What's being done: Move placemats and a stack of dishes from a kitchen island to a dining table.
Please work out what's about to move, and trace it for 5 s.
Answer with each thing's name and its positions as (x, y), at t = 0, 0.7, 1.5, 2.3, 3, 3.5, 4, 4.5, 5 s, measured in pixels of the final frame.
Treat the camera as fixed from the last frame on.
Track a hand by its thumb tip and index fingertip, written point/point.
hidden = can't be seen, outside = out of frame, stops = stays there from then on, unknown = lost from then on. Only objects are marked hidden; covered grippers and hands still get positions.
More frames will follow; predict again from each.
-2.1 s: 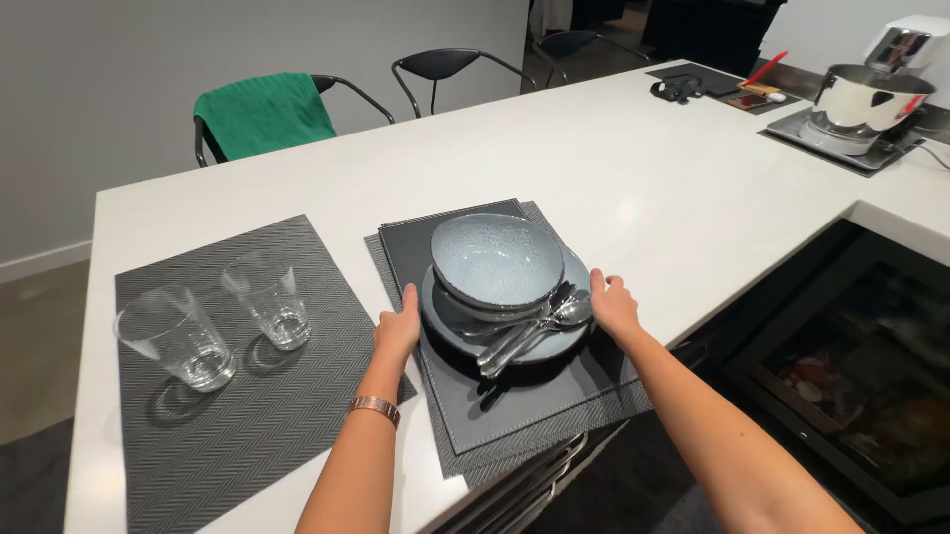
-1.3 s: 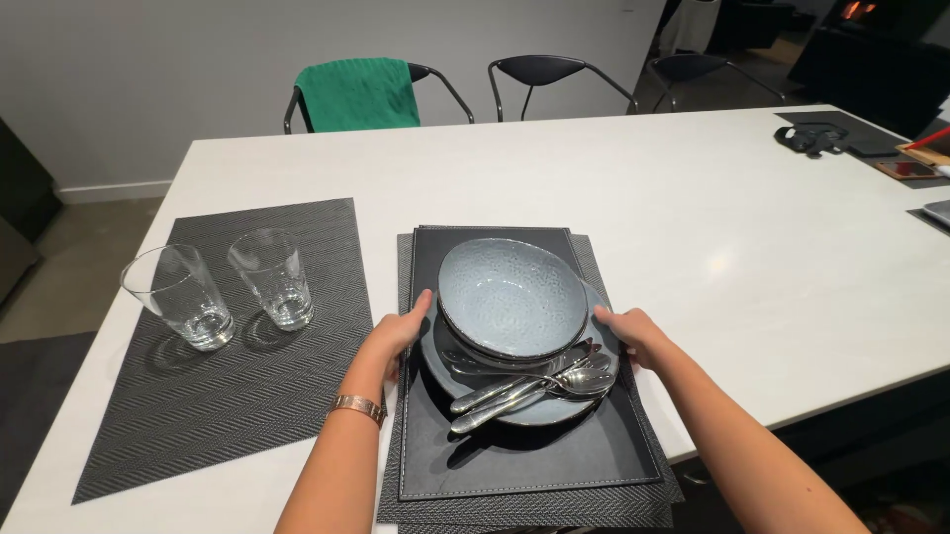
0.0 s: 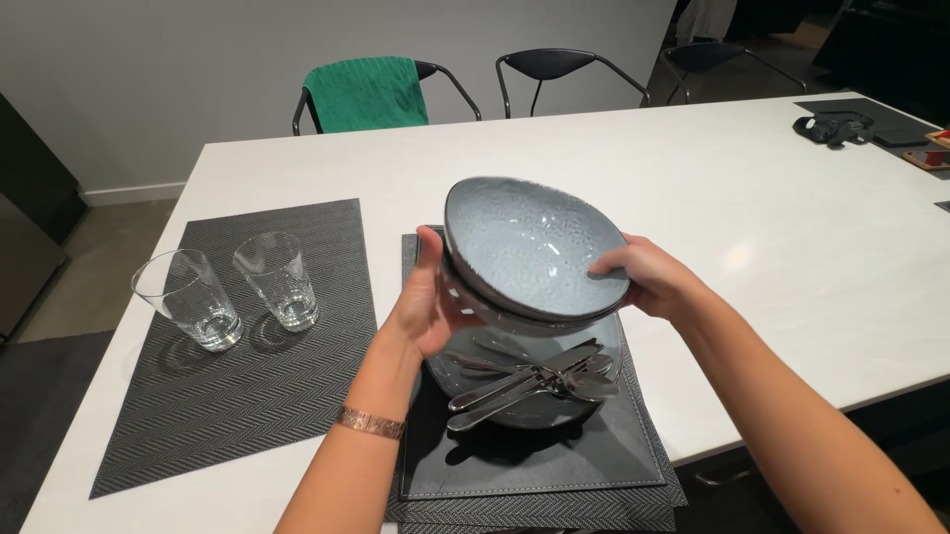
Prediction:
stack of blue-grey bowls: (534, 252) (524, 285) (439, 298) (420, 339) (480, 249) (557, 235) (549, 247) (545, 255) (536, 260)
left hand: (419, 234)/(485, 253) (464, 313)/(475, 303) (397, 363)/(405, 340) (361, 404)/(373, 386) (433, 290)/(442, 281) (507, 243)/(511, 246) (505, 246)/(504, 254) (498, 261)/(497, 264) (460, 230)/(427, 254)
right hand: (595, 267)/(587, 256) (590, 229)/(576, 265) (587, 242)/(539, 262) (570, 249)/(533, 258) (645, 245)/(651, 247) (609, 234)/(603, 222) (598, 246)/(593, 237) (595, 252)/(590, 237) (606, 239)/(611, 257)

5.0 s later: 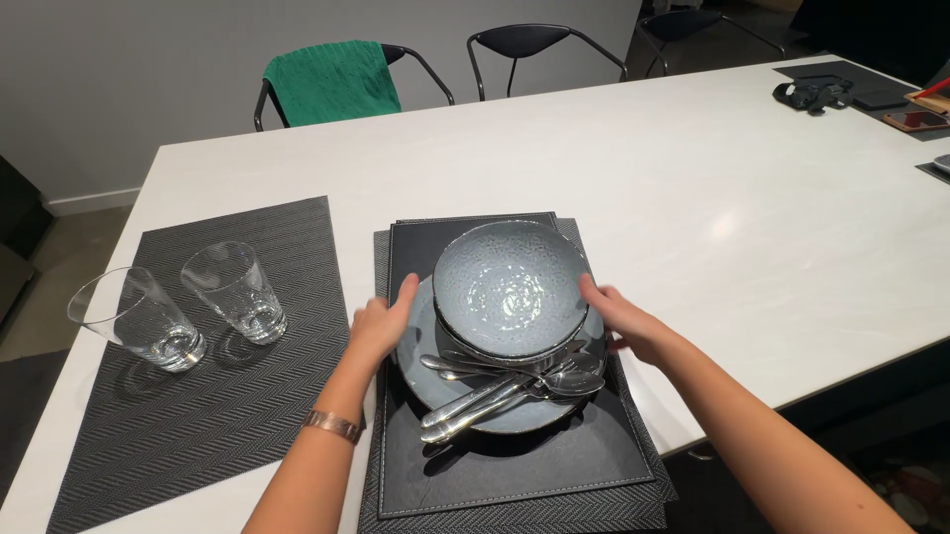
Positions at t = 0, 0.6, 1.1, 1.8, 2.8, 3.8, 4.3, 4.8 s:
stack of blue-grey bowls: (511, 292) (511, 292) (508, 320) (349, 465) (250, 510) (245, 495) (233, 501) (211, 510)
stack of blue-grey plates: (500, 359) (485, 381) (491, 451) outside outside outside outside outside
bunch of silver cutlery: (515, 389) (515, 389) (520, 453) outside outside outside outside outside
left hand: (414, 280)/(382, 303) (402, 334)/(380, 336) (390, 372)/(373, 373) outside outside outside outside outside
right hand: (583, 279)/(591, 290) (576, 320)/(573, 328) (590, 334)/(591, 346) (459, 461)/(460, 467) (383, 463)/(390, 468) (371, 450)/(381, 454) stops

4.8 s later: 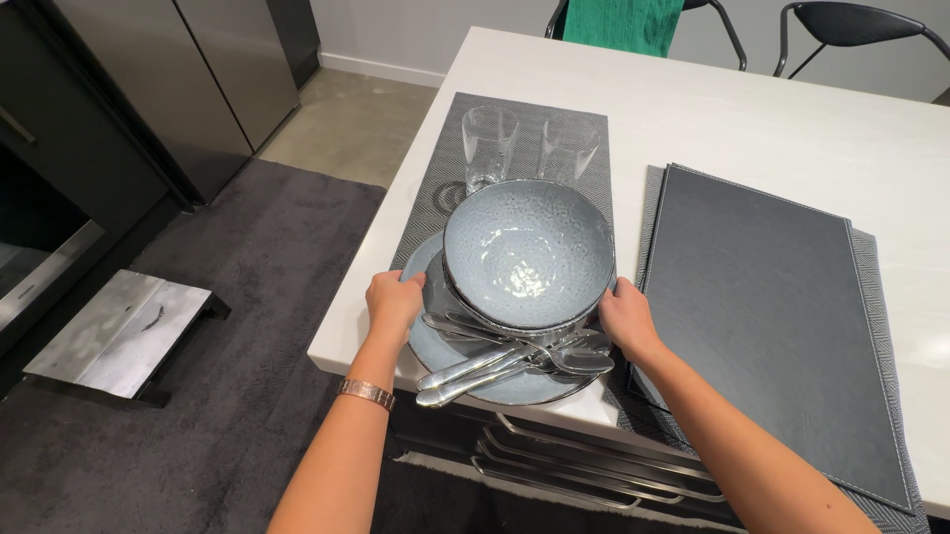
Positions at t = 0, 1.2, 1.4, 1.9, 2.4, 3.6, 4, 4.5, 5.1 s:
stack of blue-grey bowls: (528, 257) (566, 246) (566, 246) (566, 246) (566, 246) (566, 246) (566, 246) hidden hidden
stack of blue-grey plates: (505, 332) (555, 315) (555, 315) (555, 315) (555, 315) (555, 315) (555, 315) hidden hidden
bunch of silver cutlery: (515, 359) (587, 333) (587, 333) (587, 333) (587, 333) (587, 333) hidden hidden hidden
black leather placemat: (766, 311) (766, 311) (766, 311) (896, 268) (948, 296) (55, 419) (96, 279) (179, 83) outside
left hand: (421, 275)/(402, 275) (723, 298)/(709, 273) (689, 289)/(654, 259) (686, 303)/(622, 268) (703, 300)/(644, 277) (190, 371)/(143, 346) (168, 320)/(125, 306) (236, 175)/(216, 168) (376, 53)/(365, 47)
right hand: (603, 284)/(603, 298) (807, 327)/(860, 318) (797, 333)/(861, 337) (830, 345)/(848, 353) (872, 340)/(871, 345) (470, 281)/(477, 253) (372, 257)/(383, 235) (384, 169)/(395, 162) (477, 71)/(485, 69)

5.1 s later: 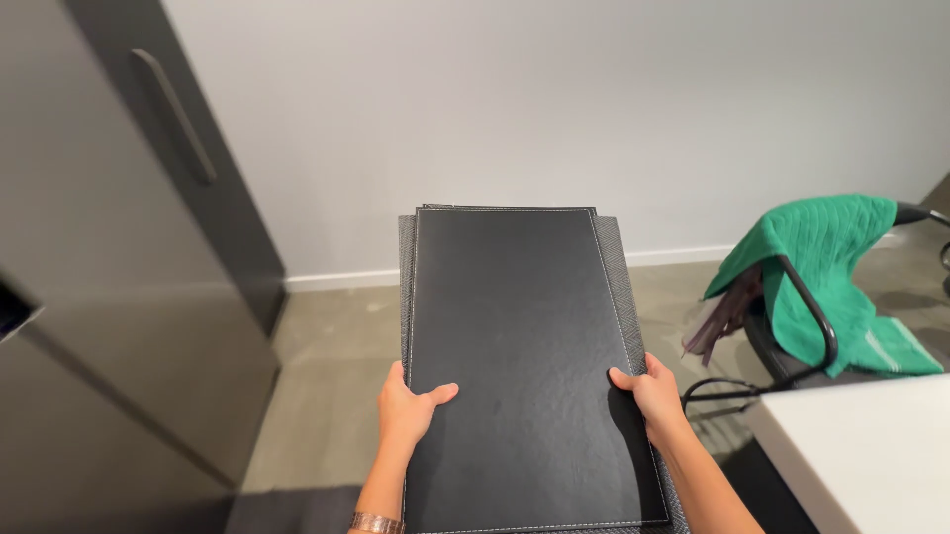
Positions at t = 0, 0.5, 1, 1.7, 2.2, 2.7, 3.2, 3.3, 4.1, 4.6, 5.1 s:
black leather placemat: (520, 359) (551, 216) (650, 154) (824, 133) (872, 220) outside outside outside outside outside outside
left hand: (452, 388)/(418, 367) (504, 244)/(492, 230) (608, 181)/(600, 173) (764, 145)/(749, 146) (824, 231)/(817, 226) outside outside outside outside outside outside
right hand: (611, 372)/(615, 360) (628, 286)/(637, 281) (701, 225)/(712, 226) (845, 194)/(850, 204) (900, 268)/(914, 278) outside outside outside outside outside outside

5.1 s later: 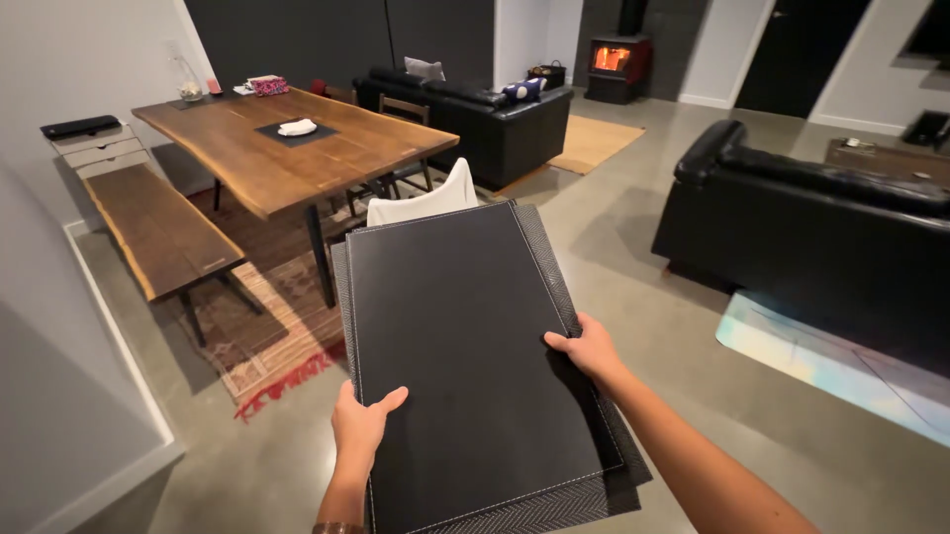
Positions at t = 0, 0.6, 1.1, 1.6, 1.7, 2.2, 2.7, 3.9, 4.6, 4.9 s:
black leather placemat: (463, 353) (476, 209) (465, 131) (464, 111) (464, 106) (453, 115) (409, 137) (352, 129) (325, 117) (325, 117)
grey woven placemat: hidden hidden hidden hidden hidden hidden hidden (400, 148) (396, 114) (388, 112)
left hand: (402, 392)/(375, 383) (416, 283)/(395, 283) (420, 212)/(401, 216) (419, 186)/(399, 193) (423, 181)/(404, 189) (418, 187)/(401, 198) (379, 206)/(352, 215) (386, 188)/(375, 178) (405, 167)/(386, 160) (398, 165)/(379, 157)
right hand: (547, 334)/(556, 323) (526, 255)/(534, 237) (506, 186)/(513, 174) (490, 161)/(496, 149) (490, 157)/(492, 149) (464, 152)/(460, 145) (435, 177)/(440, 179) (404, 153)/(401, 151) (412, 136)/(410, 137) (409, 137)/(411, 133)

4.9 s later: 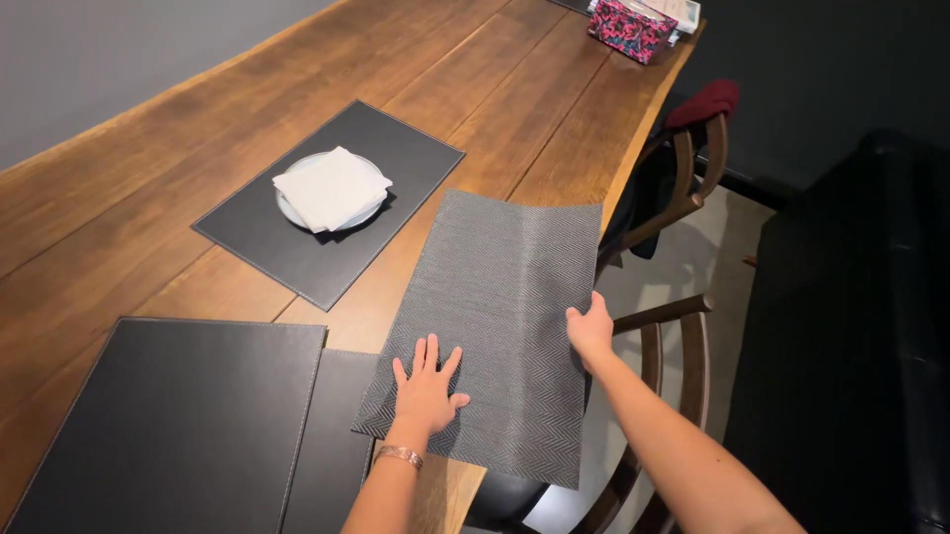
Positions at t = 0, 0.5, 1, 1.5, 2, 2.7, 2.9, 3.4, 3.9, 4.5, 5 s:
black leather placemat: (178, 433) (178, 433) (178, 433) (178, 433) outside (252, 462) (369, 357) (486, 275) (488, 258) (437, 239) (437, 239)
grey woven placemat: (493, 329) (486, 294) (492, 291) (449, 270) stops
black leather placemat: (330, 442) (330, 442) (330, 442) (330, 442) (330, 442) (330, 442) (330, 442) (330, 442) (330, 442) (330, 442) (132, 472)
left hand: (464, 400)/(455, 347) (455, 363)/(452, 313) (462, 367)/(429, 322) (333, 467)/(262, 458) outside (221, 436)/(119, 451) (305, 362)/(228, 334) (450, 353)/(417, 290) (456, 333)/(429, 269) (398, 324)/(344, 282) (101, 442)/(8, 466)
right hand: (569, 309)/(587, 291) (469, 370)/(475, 327) (481, 363)/(485, 321) (434, 357)/(438, 335) (333, 424)/(348, 418) (373, 364)/(377, 340) (472, 293)/(481, 273) (592, 267)/(594, 258) (593, 275)/(603, 263) (437, 298)/(441, 247) (292, 371)/(321, 361)

